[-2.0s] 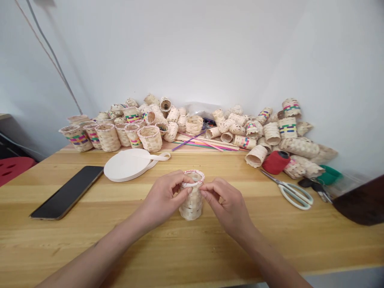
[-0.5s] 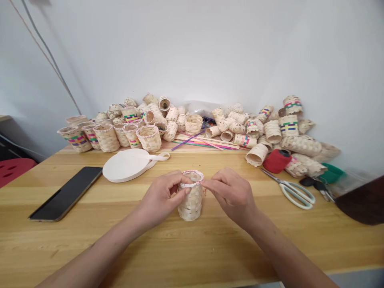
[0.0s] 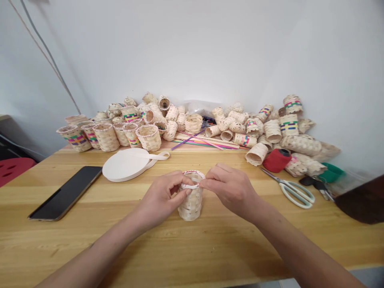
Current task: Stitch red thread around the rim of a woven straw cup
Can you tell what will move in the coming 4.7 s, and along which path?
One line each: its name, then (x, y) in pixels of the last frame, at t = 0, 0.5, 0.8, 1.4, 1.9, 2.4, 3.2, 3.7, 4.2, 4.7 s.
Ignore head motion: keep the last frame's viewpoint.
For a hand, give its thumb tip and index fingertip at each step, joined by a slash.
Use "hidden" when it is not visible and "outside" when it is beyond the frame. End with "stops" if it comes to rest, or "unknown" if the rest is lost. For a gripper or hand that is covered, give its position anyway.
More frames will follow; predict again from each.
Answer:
woven straw cup: (191, 197) (191, 197) (191, 197) (191, 196) (192, 196) (189, 176) (190, 175) (200, 190) (188, 192) (190, 203)
needle with red thread: (199, 186) (203, 188) (204, 191) (202, 190) (202, 191) (199, 187) (201, 181) (213, 176) (252, 189) (203, 191)
left hand: (189, 190)/(196, 190) (192, 187)/(196, 191) (190, 186)/(193, 193) (188, 187)/(190, 192) (189, 188)/(191, 194) (190, 187)/(191, 192) (194, 190)/(196, 194) (204, 203)/(205, 206) (191, 189)/(194, 197) (193, 194)/(200, 192)
right hand: (208, 181)/(203, 189) (206, 188)/(204, 195) (211, 191)/(204, 194) (209, 193)/(203, 196) (209, 194)/(203, 198) (202, 194)/(197, 198) (203, 185)/(197, 180) (218, 154)/(214, 161) unknown

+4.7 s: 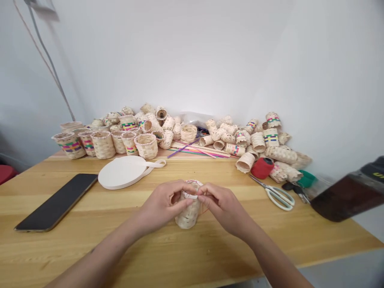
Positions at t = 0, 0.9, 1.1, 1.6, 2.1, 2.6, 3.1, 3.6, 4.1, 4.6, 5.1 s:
woven straw cup: (188, 206) (188, 198) (189, 198) (188, 196) (189, 193) (190, 190) (188, 191) (188, 187) (190, 189) (191, 194) (191, 204)
left hand: (192, 197)/(197, 195) (193, 193)/(188, 172) (192, 193)/(188, 171) (192, 193)/(188, 171) (193, 195)/(189, 172) (193, 193)/(188, 172) (192, 191)/(186, 172) (189, 194)/(189, 173) (192, 195)/(190, 177) (194, 197)/(196, 187) (195, 197)/(194, 199)
right hand: (199, 196)/(198, 203) (213, 192)/(204, 187) (205, 199)/(202, 204) (205, 198)/(202, 202) (206, 199)/(201, 203) (205, 202)/(202, 207) (205, 202)/(201, 205) (203, 202)/(201, 207) (199, 199)/(197, 205) (201, 200)/(200, 207) (207, 193)/(203, 193)

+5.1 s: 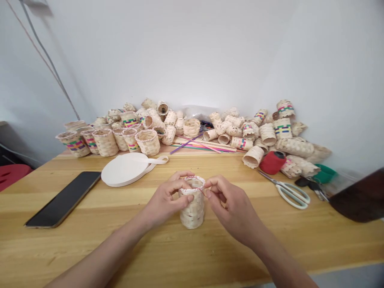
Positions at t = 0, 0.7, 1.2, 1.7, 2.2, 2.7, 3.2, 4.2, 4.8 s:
needle with red thread: (205, 191) (205, 186) (205, 202) (201, 189) (200, 194) (203, 190) (200, 189) (200, 191) (202, 193)
left hand: (196, 196)/(195, 198) (195, 200)/(192, 169) (200, 198)/(192, 169) (199, 193)/(192, 168) (196, 194)/(193, 169) stops
right hand: (209, 191)/(205, 191) (212, 177)/(203, 183) (205, 193)/(199, 195) (202, 188)/(204, 197) (200, 196)/(203, 202) (204, 187)/(200, 189) (202, 191)/(202, 198) stops

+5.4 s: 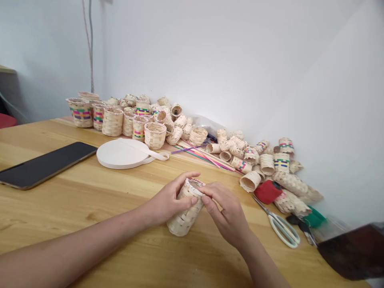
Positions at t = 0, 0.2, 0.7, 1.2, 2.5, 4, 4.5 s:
woven straw cup: (186, 208) (188, 207) (189, 207) (187, 208) (188, 209) (182, 215) (186, 213)
needle with red thread: (202, 195) (207, 193) (204, 193) (203, 195) (202, 195) (196, 201) (210, 199)
left hand: (199, 199)/(200, 175) (199, 197)/(198, 175) (202, 199)/(199, 176) (199, 197)/(197, 174) (198, 201)/(198, 174) (192, 198)/(193, 204) (190, 201)/(192, 205)
right hand: (205, 197)/(197, 196) (210, 195)/(207, 196) (207, 194)/(203, 196) (207, 193)/(204, 199) (204, 195)/(204, 205) (199, 203)/(196, 209) (213, 194)/(204, 188)

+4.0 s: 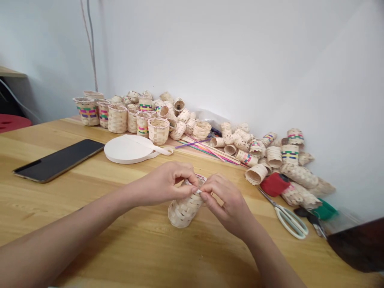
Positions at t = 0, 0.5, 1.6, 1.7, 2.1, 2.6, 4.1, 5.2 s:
woven straw cup: (186, 205) (190, 203) (186, 170) (187, 181) (194, 198) (193, 193) (199, 171) (191, 188)
needle with red thread: (199, 192) (213, 189) hidden hidden (206, 186) (204, 185) (207, 188) (214, 186)
left hand: (195, 189)/(197, 195) (193, 192)/(196, 196) (187, 166)/(187, 173) (187, 165)/(186, 172) (198, 180)/(194, 186) (197, 181)/(195, 187) (201, 185)/(204, 191) (196, 183)/(196, 187)
right hand: (202, 193)/(200, 199) (217, 185)/(207, 179) unknown

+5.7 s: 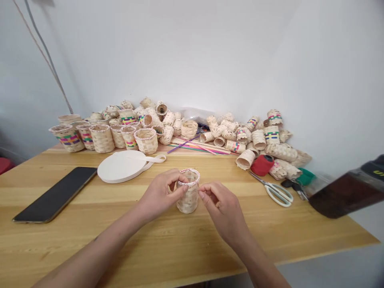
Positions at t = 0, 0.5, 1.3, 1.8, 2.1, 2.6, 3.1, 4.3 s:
woven straw cup: (188, 192) (188, 191) (187, 190) (187, 173) (188, 174) (192, 181) (185, 193) (188, 192)
needle with red thread: (199, 189) (197, 187) (196, 188) (193, 185) (197, 187) (202, 184) (225, 187) (198, 185)
left hand: (187, 185)/(188, 189) (188, 185)/(189, 190) (187, 185)/(189, 190) (189, 186)/(192, 187) (190, 187)/(194, 189) (194, 192)/(196, 197) (189, 185)/(191, 189) (188, 181)/(195, 185)
right hand: (202, 192)/(198, 195) (200, 192)/(196, 194) (200, 191)/(196, 194) (198, 187)/(193, 190) (200, 186)/(198, 182) (209, 168)/(203, 176) (266, 185)/(258, 185) (203, 190)/(198, 192)

